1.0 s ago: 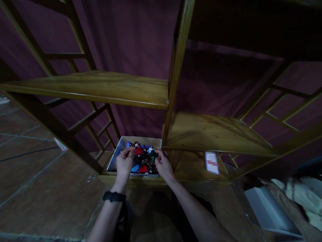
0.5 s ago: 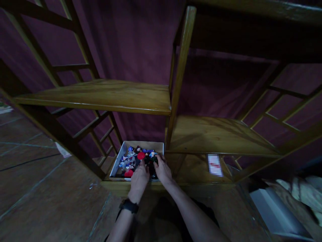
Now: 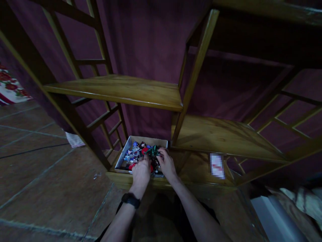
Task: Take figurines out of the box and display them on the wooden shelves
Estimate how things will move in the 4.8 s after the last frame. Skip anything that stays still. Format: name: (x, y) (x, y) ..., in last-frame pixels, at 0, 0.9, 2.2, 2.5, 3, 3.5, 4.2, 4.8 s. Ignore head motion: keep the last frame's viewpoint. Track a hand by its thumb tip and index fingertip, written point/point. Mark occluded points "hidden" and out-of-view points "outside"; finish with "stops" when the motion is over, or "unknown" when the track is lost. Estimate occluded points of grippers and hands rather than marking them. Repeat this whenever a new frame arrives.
dark green figurine: (153, 154) (159, 152) (155, 152) (156, 152) (151, 171) (168, 197) (168, 197) (170, 199)
left hand: (150, 161)/(148, 159) (155, 163)/(158, 155) (153, 161)/(151, 157) (155, 161)/(150, 156) (152, 188)/(147, 179) (171, 225)/(162, 209) (171, 228)/(160, 214) (173, 229)/(165, 213)
right hand: (158, 157)/(157, 151) (159, 159)/(162, 152) (161, 162)/(161, 153) (160, 162)/(161, 153) (159, 182)/(158, 170) (181, 212)/(178, 190) (179, 208)/(178, 197) (181, 210)/(179, 200)

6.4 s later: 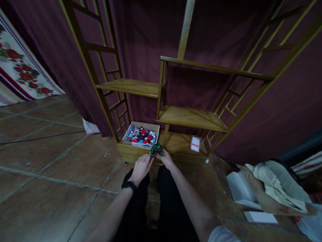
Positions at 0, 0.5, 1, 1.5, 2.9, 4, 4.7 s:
dark green figurine: (156, 150) (158, 154) (157, 156) (155, 157) (149, 146) (147, 149) (144, 148)
left hand: (153, 161)/(154, 157) (149, 164)/(153, 154) (146, 165)/(152, 154) (144, 164)/(149, 154) (148, 156)/(147, 153) (145, 154)/(149, 152) (142, 153)/(141, 153)
right hand: (156, 156)/(157, 151) (156, 156)/(157, 150) (157, 158)/(157, 151) (157, 159)/(157, 151) (155, 154)/(156, 148) (154, 155)/(151, 156) (157, 152)/(152, 153)

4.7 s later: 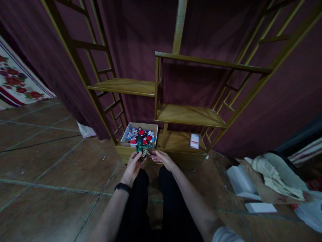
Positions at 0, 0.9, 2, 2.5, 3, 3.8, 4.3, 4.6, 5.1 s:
dark green figurine: (143, 149) (149, 148) (151, 148) (150, 148) (148, 147) (151, 146) stops
left hand: (142, 154)/(140, 155) (144, 156)/(145, 151) (147, 158)/(147, 152) (148, 159)/(150, 154) (148, 156)/(146, 151) (145, 154)/(145, 154) (146, 154)/(148, 152) (147, 155)/(147, 152) (148, 156)/(148, 152)

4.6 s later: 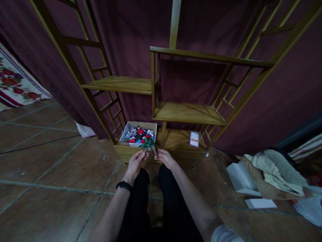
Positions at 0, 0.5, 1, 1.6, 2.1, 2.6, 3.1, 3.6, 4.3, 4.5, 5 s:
dark green figurine: (149, 145) (150, 146) (150, 146) (153, 148) (153, 149) (152, 149) (152, 147) (151, 146) (155, 151) (155, 153) (157, 157)
left hand: (146, 154)/(146, 151) (147, 156)/(147, 151) (147, 156)/(146, 152) (150, 158)/(148, 156) (151, 158)/(148, 156) (150, 156)/(148, 156) (150, 157)/(148, 156) (149, 156)/(148, 156) (150, 159)/(149, 158) (147, 162)/(149, 157) (147, 164)/(151, 157)

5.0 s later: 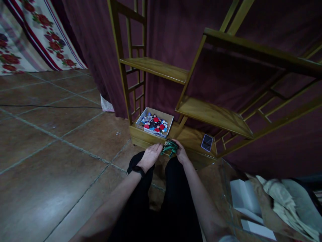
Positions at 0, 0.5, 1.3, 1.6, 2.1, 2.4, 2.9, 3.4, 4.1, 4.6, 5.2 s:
dark green figurine: (170, 148) (171, 151) (172, 155) (172, 156) (170, 155) (170, 149) (169, 144) (173, 141) (172, 140) (170, 139) (170, 137)
left hand: (159, 152)/(164, 146) (160, 153)/(165, 150) (161, 156)/(167, 153) (162, 156)/(166, 153) (160, 154)/(165, 152) (159, 153)/(165, 148) (162, 151)/(164, 144) (167, 154)/(168, 146) (167, 157)/(172, 150) (160, 154)/(169, 148) (164, 151)/(165, 143)

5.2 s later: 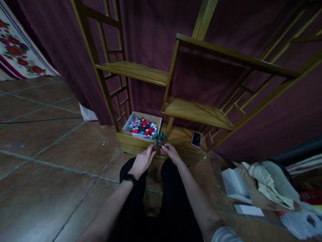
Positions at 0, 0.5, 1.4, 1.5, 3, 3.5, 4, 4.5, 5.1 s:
dark green figurine: (159, 140) (158, 139) (153, 139) (153, 139) (155, 144) (157, 141) (156, 141) (153, 140) (157, 142)
left hand: (155, 154)/(155, 146) (152, 151)/(152, 144) (152, 147)/(150, 145) (151, 147)/(150, 144) (153, 148)/(153, 146) (155, 150)/(155, 146) (156, 150)/(156, 146) (150, 147)/(152, 144) (151, 148)/(154, 146)
right hand: (163, 146)/(162, 148) (161, 147)/(163, 148) (158, 148)/(159, 146) (160, 146)/(159, 146) (157, 153)/(155, 147) (157, 151)/(160, 143) (160, 146)/(160, 142) (162, 144)/(161, 141) (158, 148)/(157, 144)

